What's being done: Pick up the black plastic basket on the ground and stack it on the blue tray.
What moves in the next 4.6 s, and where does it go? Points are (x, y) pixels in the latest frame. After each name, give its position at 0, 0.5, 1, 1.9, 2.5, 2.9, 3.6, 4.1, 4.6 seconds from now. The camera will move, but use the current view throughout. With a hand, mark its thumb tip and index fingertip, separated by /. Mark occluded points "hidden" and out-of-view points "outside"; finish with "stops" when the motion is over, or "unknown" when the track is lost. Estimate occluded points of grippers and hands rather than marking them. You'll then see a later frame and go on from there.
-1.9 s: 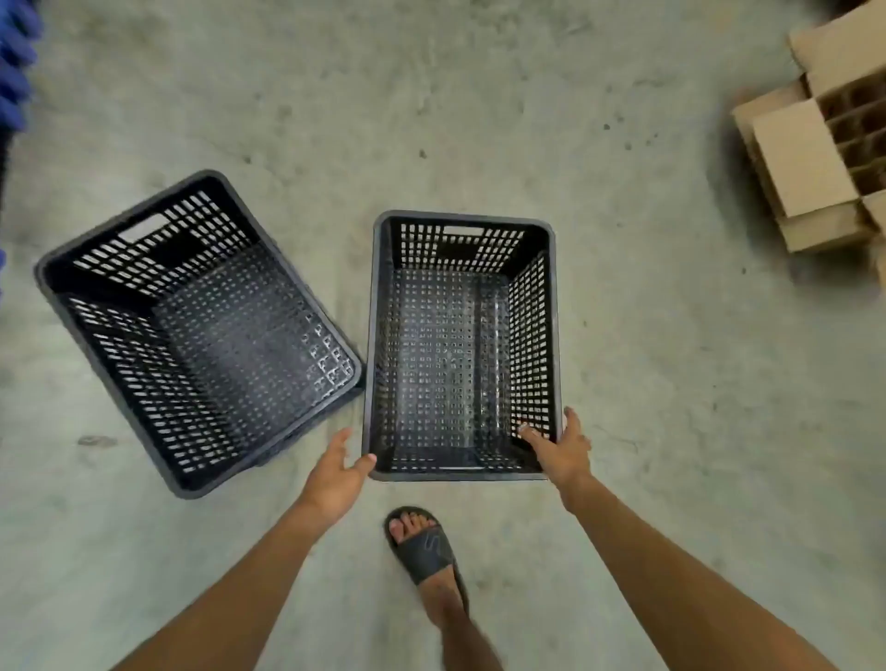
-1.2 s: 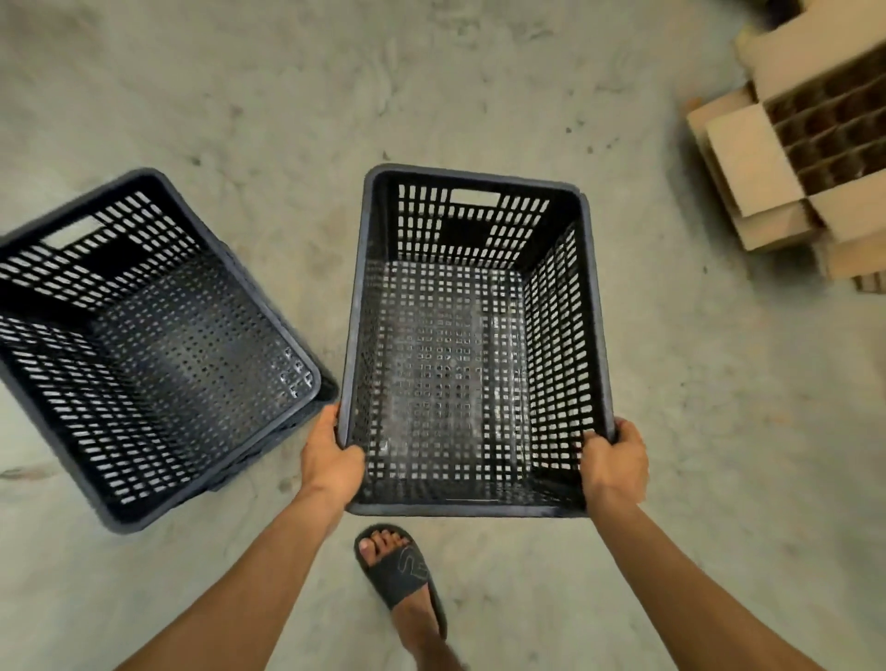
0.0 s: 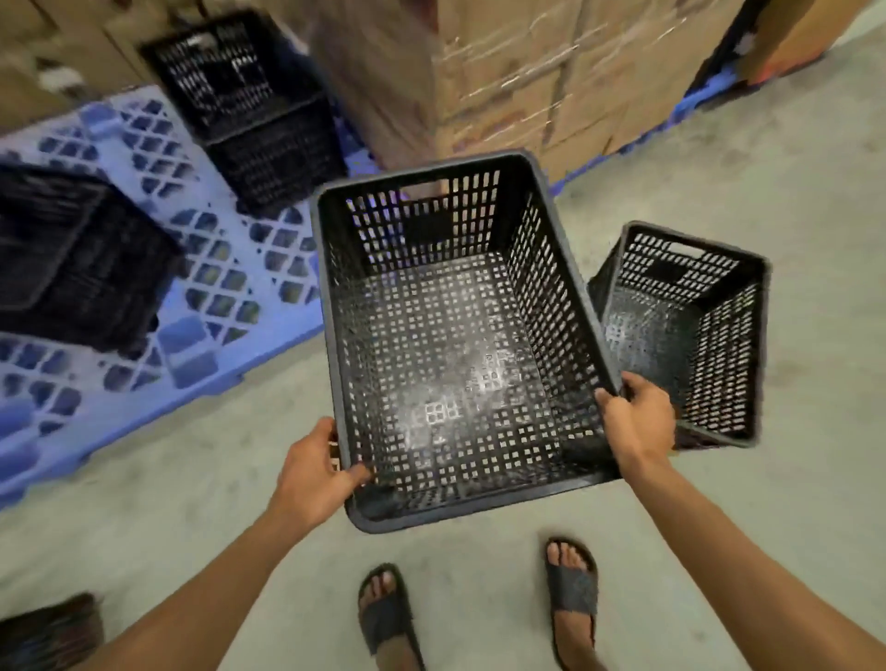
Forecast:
black plastic basket: (457, 346) (310, 450) (285, 459) (271, 435) (250, 452) (251, 452) (257, 459) stops
black plastic basket: (676, 335) (676, 335) (676, 335) (676, 335) (676, 335) (676, 335) (676, 335) (676, 335) (660, 348)
left hand: (363, 476)/(356, 439) (297, 582)/(279, 567) (319, 555)/(312, 553) (273, 520)/(278, 501) (266, 539)/(272, 518) (264, 540)/(268, 518) (413, 447)/(409, 429) (612, 389)/(588, 364) (607, 404)/(611, 383)
right hand: (599, 393)/(601, 380) (411, 412)/(410, 402) (374, 436)/(408, 395) (365, 408)/(369, 366) (341, 417)/(343, 367) (344, 425)/(350, 373) (472, 400)/(477, 362) (697, 408)/(717, 430) (690, 427)/(691, 423)

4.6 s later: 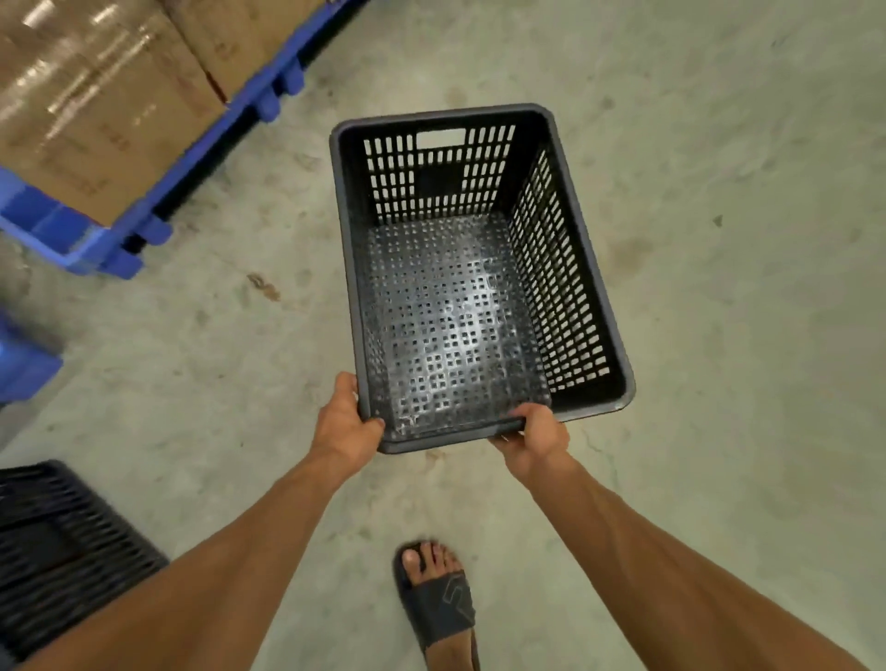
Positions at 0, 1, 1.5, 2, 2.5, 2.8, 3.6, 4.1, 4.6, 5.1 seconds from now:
black plastic basket: (471, 284) outside outside outside outside outside outside outside outside outside
left hand: (374, 429)/(371, 394) outside outside outside outside outside outside outside outside outside
right hand: (503, 415)/(509, 402) outside outside outside outside outside outside outside outside outside

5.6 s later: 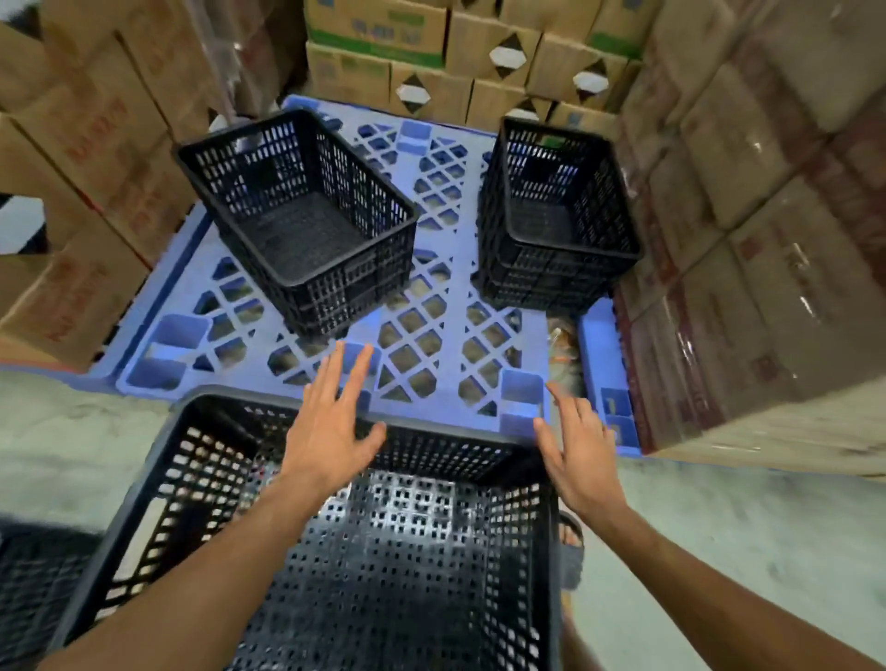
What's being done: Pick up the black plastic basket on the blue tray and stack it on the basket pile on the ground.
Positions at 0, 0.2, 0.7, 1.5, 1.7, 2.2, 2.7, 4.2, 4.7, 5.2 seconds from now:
black plastic basket: (554, 214) (554, 214) (554, 214) (556, 208) (590, 159) (672, 113) (450, 512) (297, 598) (289, 597) (304, 592)
left hand: (384, 421)/(366, 344) (477, 331)/(456, 279) (530, 234)/(506, 230) (519, 273)/(509, 258) (538, 238)/(530, 222) (588, 222)/(456, 221) outside outside outside outside
right hand: (537, 421)/(547, 387) (562, 324)/(569, 306) (603, 236)/(596, 266) (617, 257)/(619, 255) (668, 228)/(671, 224) outside outside outside outside outside

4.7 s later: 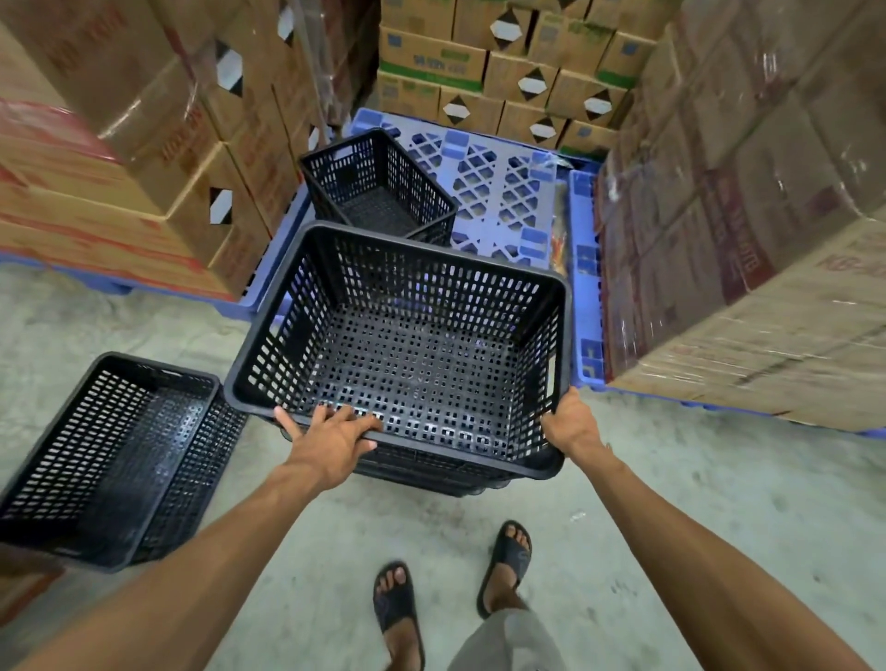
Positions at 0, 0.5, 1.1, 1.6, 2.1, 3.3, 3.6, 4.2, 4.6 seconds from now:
black plastic basket: (408, 357) (408, 355) (368, 459) stops
black plastic basket: (122, 459) (122, 459) (122, 459) (122, 459) (122, 459) (122, 459) (122, 459) (124, 453) (44, 368)
left hand: (375, 434)/(381, 420) (384, 453)/(384, 428) (339, 304)/(322, 270) (322, 289)/(304, 244) (327, 304)/(314, 252) outside (4, 520)/outside (68, 552)/(57, 555) outside
right hand: (545, 415)/(560, 404) (550, 412)/(566, 402) (543, 318)/(573, 284) (531, 324)/(560, 302) (527, 322)/(554, 306) (33, 370)/(59, 351) (111, 397)/(131, 378) (192, 373)/(199, 364) (175, 302)/(172, 306)

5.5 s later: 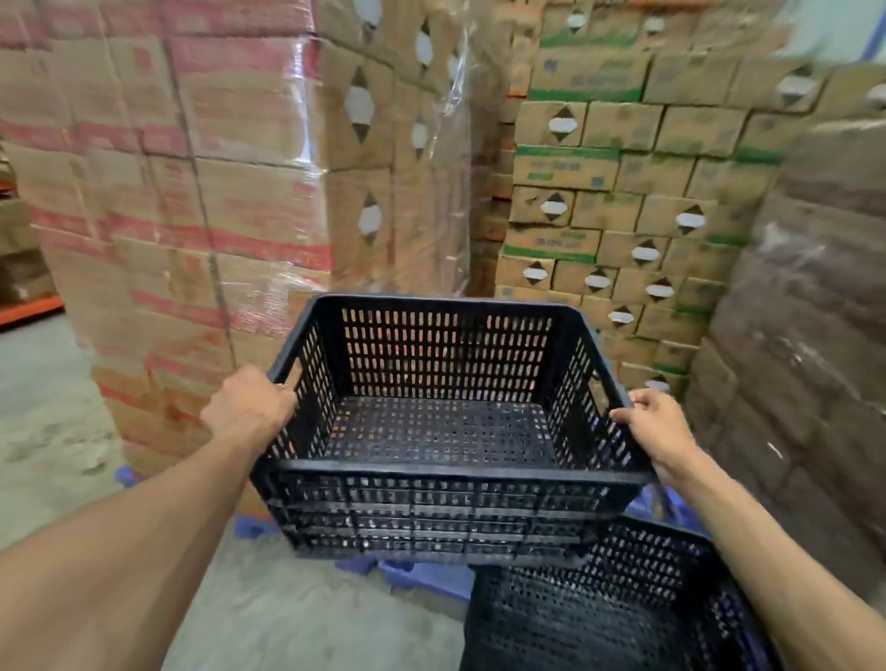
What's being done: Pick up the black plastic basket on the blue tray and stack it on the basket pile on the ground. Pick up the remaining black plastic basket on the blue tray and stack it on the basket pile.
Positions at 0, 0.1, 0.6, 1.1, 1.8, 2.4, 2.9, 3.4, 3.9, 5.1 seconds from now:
black plastic basket: (446, 426) (507, 446) (642, 538) (652, 538) (655, 543) (643, 540) (636, 540) (633, 538) (659, 483) (659, 483)
left hand: (304, 371)/(268, 399) (365, 390)/(340, 406) (515, 469)/(490, 460) (529, 483)/(502, 465) (528, 491)/(505, 463) (516, 494)/(495, 450) (510, 484)/(496, 448) (516, 492)/(493, 443) (530, 457)/(503, 415) (466, 386)/(452, 374)
right hand: (608, 416)/(617, 411) (678, 448)/(689, 442) (866, 592)/outside (880, 581)/outside outside (877, 576)/outside (869, 575)/outside (867, 569)/outside (828, 528)/(856, 502) (600, 403)/(603, 394)

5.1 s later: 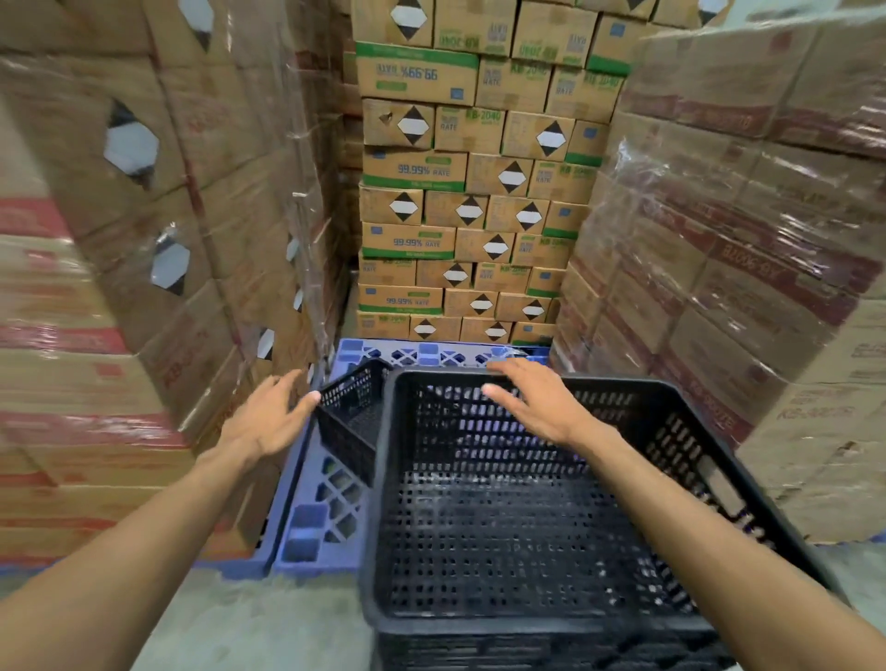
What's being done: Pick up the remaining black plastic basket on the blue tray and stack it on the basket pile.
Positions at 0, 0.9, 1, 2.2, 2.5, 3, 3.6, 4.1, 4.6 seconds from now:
black plastic basket: (353, 415) (353, 415) (353, 415) (379, 407) (376, 373) (366, 258) (374, 132) (517, 209) (603, 382)
left hand: (317, 388)/(299, 369) (287, 316)/(288, 317) (305, 320)/(304, 321) (350, 427)/(354, 425) (347, 401)/(351, 398) (342, 292)/(342, 289) (348, 123)/(350, 149) (446, 156)/(432, 200) (506, 240)/(456, 313)
right hand: (486, 385)/(488, 367) (331, 296)/(350, 296) (348, 300)/(367, 296) (421, 455)/(430, 451) (429, 421)/(435, 415) (449, 309)/(451, 301) (566, 186)/(566, 176) (749, 253)/(742, 232) outside/(885, 377)

